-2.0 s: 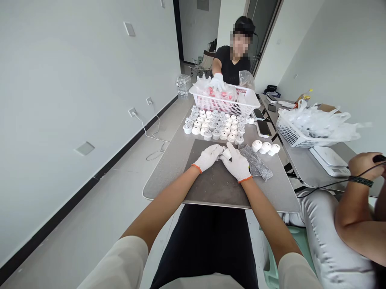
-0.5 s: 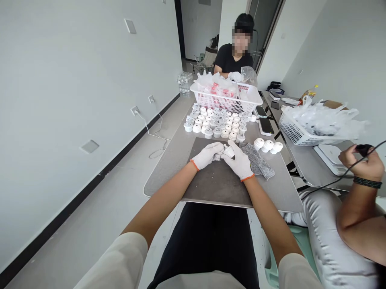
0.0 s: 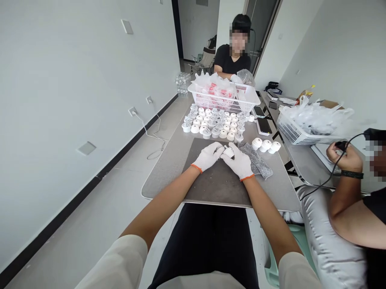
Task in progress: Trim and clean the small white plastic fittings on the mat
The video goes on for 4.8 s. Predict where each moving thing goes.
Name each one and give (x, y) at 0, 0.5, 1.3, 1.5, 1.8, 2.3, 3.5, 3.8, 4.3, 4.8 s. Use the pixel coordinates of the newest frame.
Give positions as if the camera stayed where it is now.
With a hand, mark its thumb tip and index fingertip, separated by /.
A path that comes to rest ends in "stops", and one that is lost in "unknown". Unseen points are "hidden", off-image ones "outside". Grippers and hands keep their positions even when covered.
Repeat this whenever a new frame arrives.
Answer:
right hand: (224, 155)/(225, 150) (222, 156)/(224, 151) (327, 162)/(307, 135) (270, 170)/(263, 141) (291, 163)/(284, 134) (274, 156)/(265, 138) (228, 151)/(225, 148) (229, 150)/(227, 144) stops

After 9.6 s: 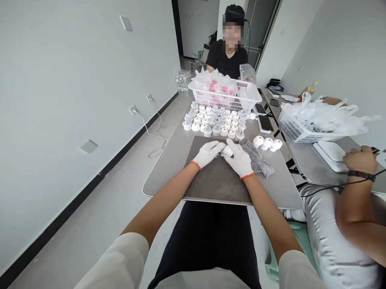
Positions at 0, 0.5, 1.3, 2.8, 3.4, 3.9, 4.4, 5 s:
right hand: (231, 150)/(227, 143) (234, 149)/(226, 143) (230, 148)/(222, 151) (229, 154)/(228, 138) (233, 155)/(224, 141) (233, 154)/(223, 145) (230, 154)/(225, 140) (232, 154)/(224, 148)

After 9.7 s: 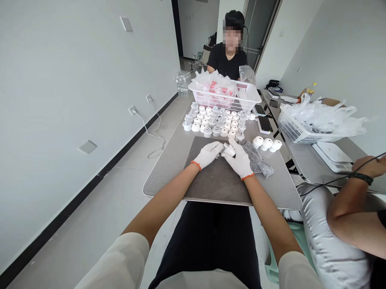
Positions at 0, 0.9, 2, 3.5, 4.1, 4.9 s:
small white round plastic fitting: (229, 150) (229, 150) (231, 149) (223, 150) stops
left hand: (222, 145)/(222, 152) (222, 144)/(221, 151) (224, 145)/(222, 151) (225, 150)/(223, 152) (223, 149)/(225, 148) (220, 150)/(224, 141)
right hand: (226, 152)/(226, 146) (226, 154)/(225, 139) (340, 151)/(339, 127) (369, 146)/(347, 152) (372, 144)/(364, 159) (385, 138)/(346, 141)

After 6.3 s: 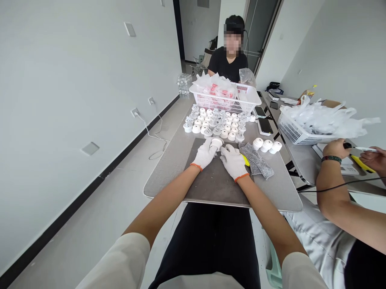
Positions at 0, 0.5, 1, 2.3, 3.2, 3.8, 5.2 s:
small white round plastic fitting: (217, 144) (218, 144) (217, 143) (218, 143) (218, 144) (218, 144) (228, 145)
right hand: (379, 155)/(356, 147) (346, 135)/(311, 129) (320, 128)/(299, 133) (219, 150)/(223, 136) (225, 146)/(217, 148) (221, 149)/(219, 147) (330, 142)/(306, 153)

